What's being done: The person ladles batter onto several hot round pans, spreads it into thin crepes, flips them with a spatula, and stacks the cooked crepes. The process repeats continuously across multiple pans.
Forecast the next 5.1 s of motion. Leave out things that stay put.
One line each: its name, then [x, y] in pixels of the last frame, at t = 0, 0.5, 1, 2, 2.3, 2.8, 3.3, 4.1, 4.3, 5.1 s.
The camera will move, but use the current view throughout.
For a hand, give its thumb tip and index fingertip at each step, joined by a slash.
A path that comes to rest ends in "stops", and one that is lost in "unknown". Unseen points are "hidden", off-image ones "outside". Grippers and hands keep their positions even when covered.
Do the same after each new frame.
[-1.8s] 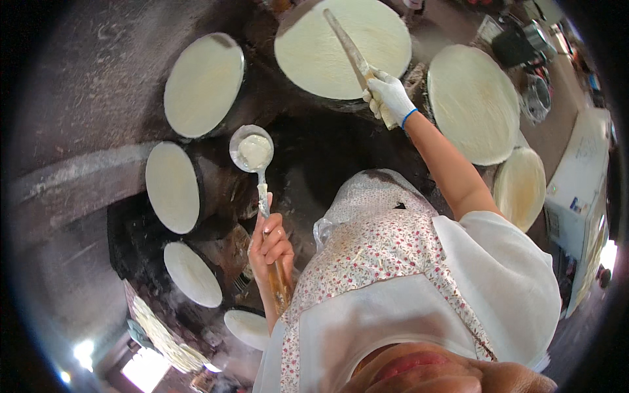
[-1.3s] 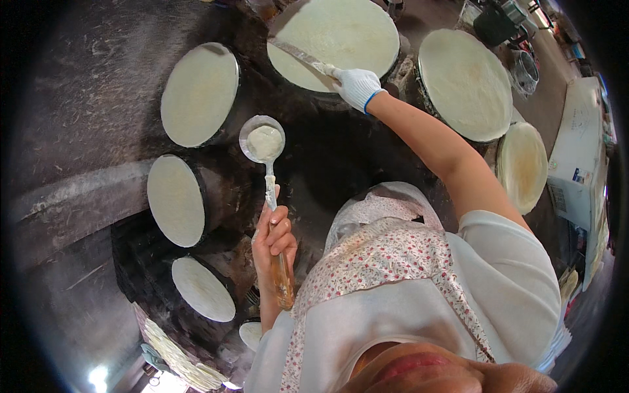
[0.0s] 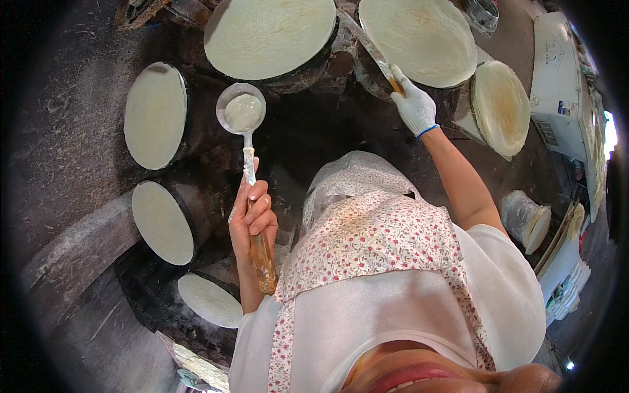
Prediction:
metal ladle with wooden handle: [249, 165] [240, 177] [238, 190] [271, 202] [265, 207] [254, 203] [253, 202] [253, 198] stops
long narrow metal spatula: [374, 53] [327, 90] [256, 44] [352, 101] [354, 101] [304, 30] [241, 17] [343, 6] [369, 7] outside
thin round crepe: [270, 31] [270, 31] [270, 31] [270, 31] [270, 31] [270, 31] [270, 31] outside [365, 25] [317, 36]
left hand: [241, 185]/[253, 160] [235, 201]/[244, 175] [240, 216]/[245, 188] [269, 219]/[274, 202] [265, 225]/[268, 207] [255, 222]/[258, 199] [259, 224]/[257, 198] [252, 219]/[256, 195] [256, 220]/[260, 196] [257, 221]/[260, 198]
right hand: [394, 96]/[395, 68] [368, 134]/[349, 114] [311, 71]/[283, 66] [372, 96]/[379, 101] [369, 96]/[378, 105] [319, 68]/[307, 32] [266, 28]/[271, 19] outside [408, 49]/[411, 46] [384, 5]/[390, 2]

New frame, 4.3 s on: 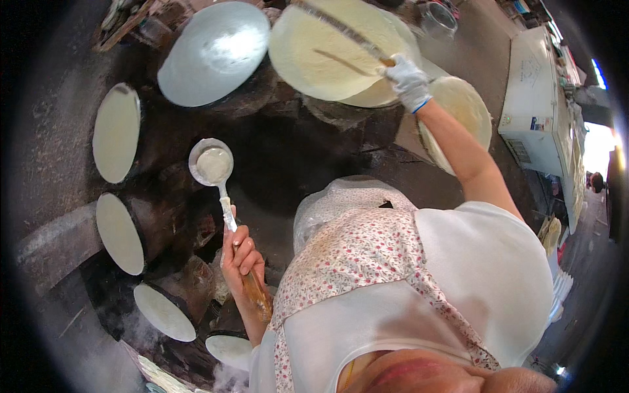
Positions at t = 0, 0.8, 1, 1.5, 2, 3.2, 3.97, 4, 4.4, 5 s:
metal ladle with wooden handle: [227, 211] [228, 213] [228, 215] [228, 219] [236, 215] [239, 244] [260, 269] [258, 264] [249, 238] [264, 257]
long narrow metal spatula: [344, 31] [347, 4] [331, 8] hidden hidden [243, 141] [257, 87] [258, 82] [255, 80] [256, 75]
thin round crepe: [339, 49] [294, 60] [294, 60] [298, 55] [424, 44] [389, 60] stops
left hand: [225, 234]/[230, 210] [226, 235]/[231, 213] [227, 238]/[232, 216] [230, 244]/[232, 220] [233, 238]/[239, 214] [249, 264]/[243, 250] [272, 281]/[269, 278] [271, 278]/[270, 276] [260, 251]/[264, 251] [278, 269]/[271, 254]
right hand: [379, 71]/[381, 68] [358, 31]/[365, 28] [342, 21]/[347, 21] [348, 11]/[347, 9] [436, 15]/[435, 2] [293, 140]/[272, 123] [272, 70]/[274, 66] [276, 65]/[277, 62] [273, 65]/[274, 62] [271, 61]/[274, 57]

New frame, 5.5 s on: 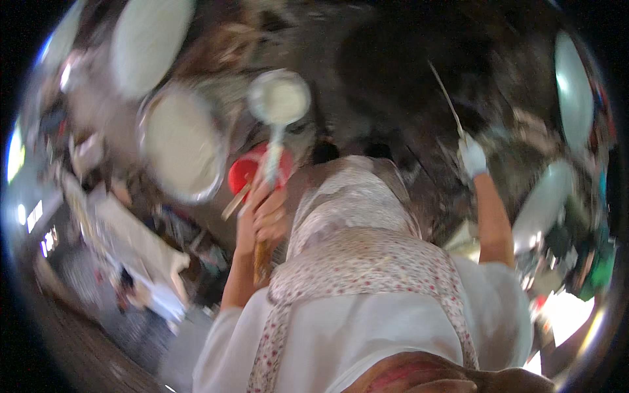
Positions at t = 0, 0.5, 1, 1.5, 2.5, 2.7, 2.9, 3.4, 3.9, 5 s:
metal ladle with wooden handle: [273, 157] [185, 161] [199, 160] [97, 261] [108, 217] [111, 126] outside [546, 226] [528, 224] [573, 174]
long narrow metal spatula: [451, 106] [201, 132] [209, 151] [100, 229] [138, 96] [307, 0] [544, 153] [498, 269] [493, 242] [529, 230]
left hand: [254, 184]/[270, 178] [185, 161]/[179, 158] [197, 158]/[198, 165] [94, 258]/[102, 273] [113, 217]/[121, 220] [116, 132]/[118, 154] outside [550, 225]/[546, 226] [523, 208]/[528, 224] [566, 161]/[572, 170]
right hand: [459, 140]/[458, 136] [250, 145]/[235, 130] [236, 161]/[228, 149] [143, 235]/[120, 229] [220, 157]/[188, 99] [345, 144]/[356, 64] [478, 213]/[513, 182] [472, 270]/[476, 265] [477, 226]/[474, 231] [515, 223]/[513, 225]

